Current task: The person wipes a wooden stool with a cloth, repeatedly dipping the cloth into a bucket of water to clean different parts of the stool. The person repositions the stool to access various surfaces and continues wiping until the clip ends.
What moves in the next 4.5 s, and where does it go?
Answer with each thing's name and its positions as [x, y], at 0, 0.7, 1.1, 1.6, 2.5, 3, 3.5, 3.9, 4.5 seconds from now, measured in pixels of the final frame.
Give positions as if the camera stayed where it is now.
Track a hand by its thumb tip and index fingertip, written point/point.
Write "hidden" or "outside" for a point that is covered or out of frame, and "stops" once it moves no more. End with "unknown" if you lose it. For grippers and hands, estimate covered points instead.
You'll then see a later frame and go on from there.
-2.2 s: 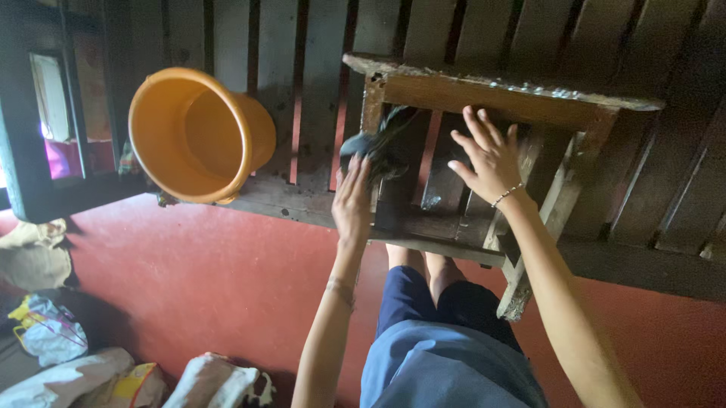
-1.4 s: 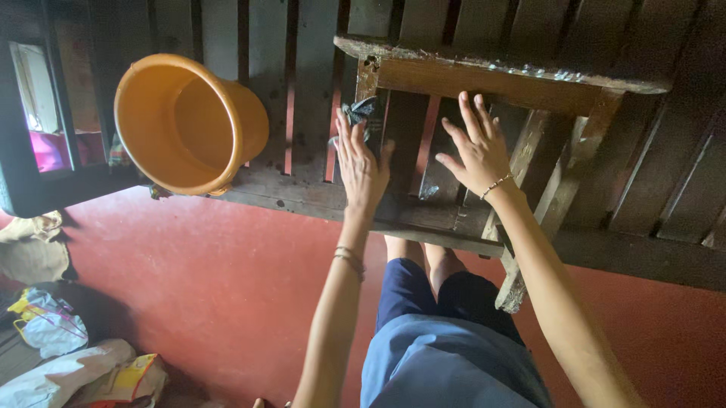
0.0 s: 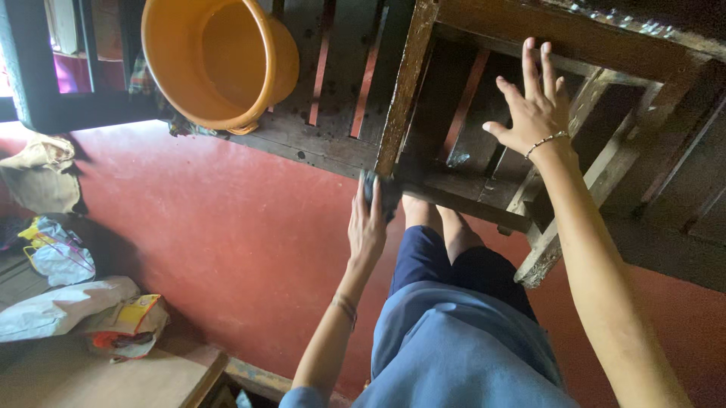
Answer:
dark grey wiping cloth: [381, 193] [422, 74] [409, 80] [486, 183] [635, 147] [576, 219] [604, 154] [619, 137] [597, 170]
wooden stool: [510, 119] [535, 115] [527, 126] [510, 158] [468, 138] [465, 135] [465, 126] [467, 129] [470, 128]
left hand: [382, 214]/[374, 181] [437, 90]/[409, 57] [424, 118]/[411, 77] [463, 194]/[469, 152] [389, 128]/[369, 104] [385, 125]/[368, 102] stops
right hand: [485, 131]/[496, 86] [495, 141]/[499, 101] [488, 145]/[499, 103] [480, 187]/[494, 159] [584, 179]/[621, 147] [549, 233]/[549, 218] [592, 168]/[598, 161] [613, 153]/[623, 145] [594, 183]/[605, 172]

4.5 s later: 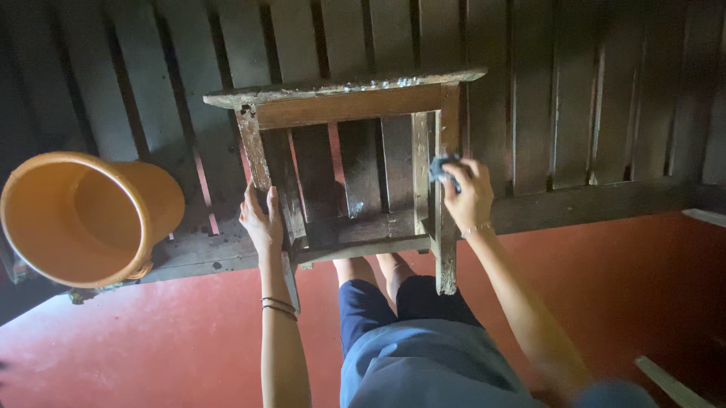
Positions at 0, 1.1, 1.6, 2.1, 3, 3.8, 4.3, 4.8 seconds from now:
dark grey wiping cloth: [445, 169] [450, 89] [453, 132] [452, 137] [456, 89] [447, 72] [445, 250] [427, 122]
wooden stool: [352, 170] [346, 167] [348, 167] [347, 167] [348, 165] [348, 154] [344, 167] [335, 145]
left hand: [273, 190]/[253, 178] [269, 191]/[249, 182] [272, 188]/[250, 178] [272, 191]/[251, 181] [271, 189]/[250, 180] [266, 182]/[248, 174] [267, 184]/[245, 174] [267, 213]/[250, 206]
right hand: [448, 179]/[449, 169] [443, 87]/[454, 86] [448, 127]/[460, 125] [448, 131]/[463, 130] [446, 88]/[466, 87] [437, 73]/[448, 68] [443, 250]/[455, 243] [430, 146]/[436, 124]

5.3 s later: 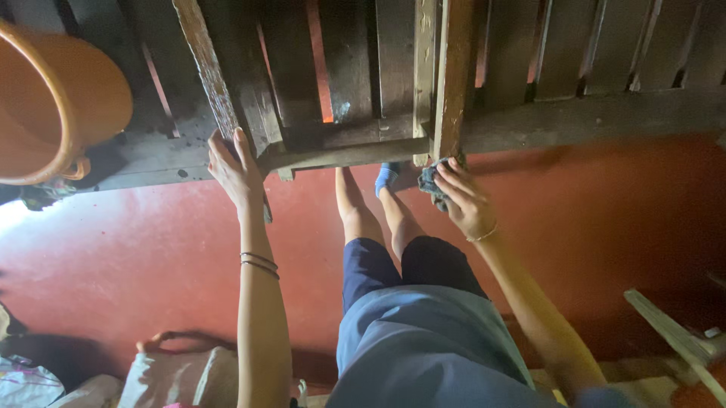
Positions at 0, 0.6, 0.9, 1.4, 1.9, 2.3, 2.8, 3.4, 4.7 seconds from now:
dark grey wiping cloth: [436, 181] [441, 85] [438, 112] [433, 153] outside [439, 159] outside [440, 140] [457, 121]
left hand: [239, 135]/[224, 131] [240, 139]/[227, 138] [239, 143]/[229, 145] [236, 134]/[226, 139] [239, 143]/[232, 148] [235, 137]/[228, 140] [237, 141]/[230, 147] [240, 141]/[235, 147] [276, 147]/[236, 140]
right hand: [448, 187]/[440, 177] [454, 98]/[449, 89] unknown

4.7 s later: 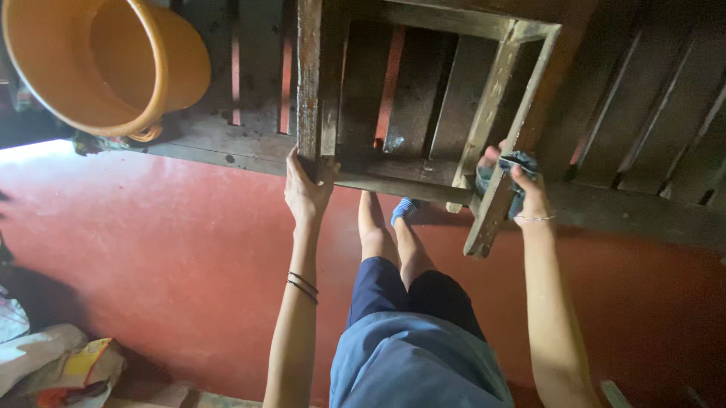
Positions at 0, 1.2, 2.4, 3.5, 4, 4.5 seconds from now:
dark grey wiping cloth: [506, 178] [296, 164] [255, 103] [173, 75] [208, 79] [186, 75]
wooden stool: [414, 96] [329, 67] [324, 25] stops
left hand: [331, 163]/[294, 146] [268, 128]/[258, 104] [250, 121]/[242, 114] [170, 86]/[159, 61] [231, 105]/[228, 93] [180, 91]/[179, 86]
right hand: [509, 169]/[504, 152] [271, 178]/[308, 144] [280, 107]/[278, 72] [216, 120]/[219, 114] [222, 124]/[224, 117] [223, 127]/[224, 120]

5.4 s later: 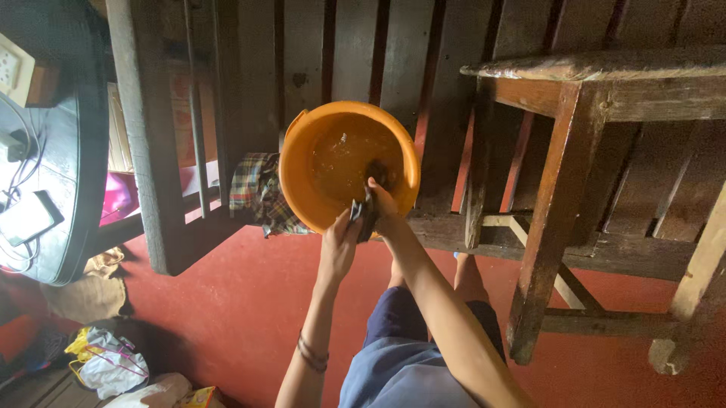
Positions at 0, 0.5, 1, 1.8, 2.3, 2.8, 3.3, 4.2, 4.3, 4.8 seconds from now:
dark grey wiping cloth: [366, 206] [358, 196] [367, 179] [354, 201] [354, 189] [367, 184] [355, 186] [345, 190] [343, 197] [348, 282]
left hand: [357, 220]/[359, 210] [350, 163]/[364, 164] [348, 201]/[353, 169] [361, 213]/[353, 188] [354, 191]/[353, 174] [333, 144]/[368, 145] [382, 154]/[385, 153] [337, 160]/[328, 149] [339, 169]/[332, 158] [317, 268]/[332, 256]
right hand: [372, 177]/[365, 183] [353, 184]/[348, 188] [358, 187]/[361, 185] [360, 207]/[362, 198] [357, 195]/[361, 183] [368, 179]/[361, 180] [345, 187]/[350, 190] [337, 186]/[342, 181] [335, 188]/[341, 182] [354, 294]/[358, 259]

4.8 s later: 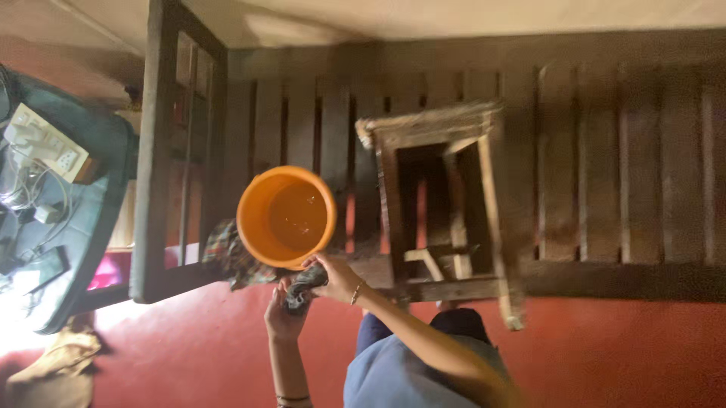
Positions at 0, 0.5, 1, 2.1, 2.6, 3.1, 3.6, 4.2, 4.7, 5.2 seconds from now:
dark grey wiping cloth: [304, 287] [463, 257] [496, 223] [407, 166] [371, 173] [463, 153] [423, 156] [474, 165] [489, 219] [478, 162]
wooden stool: [440, 204] [440, 204] [440, 204] [442, 230] [442, 228] [436, 229] [432, 229] [431, 219] stops
left hand: [282, 284]/[292, 274] [454, 254]/[449, 254] [460, 235]/[449, 233] [405, 248]/[378, 237] [403, 247]/[377, 236] [399, 246]/[373, 238] [398, 247]/[371, 238] [398, 240]/[372, 230] [396, 234]/[370, 224] [397, 234]/[370, 224]
right hand: [308, 289]/[307, 262] [471, 251]/[459, 237] [533, 207]/[519, 200] [415, 180]/[409, 168] [383, 183]/[380, 170] [460, 157]/[465, 145] [426, 163]/[419, 156] [473, 173]/[482, 160] [484, 229]/[492, 215] [486, 188]/[478, 166]

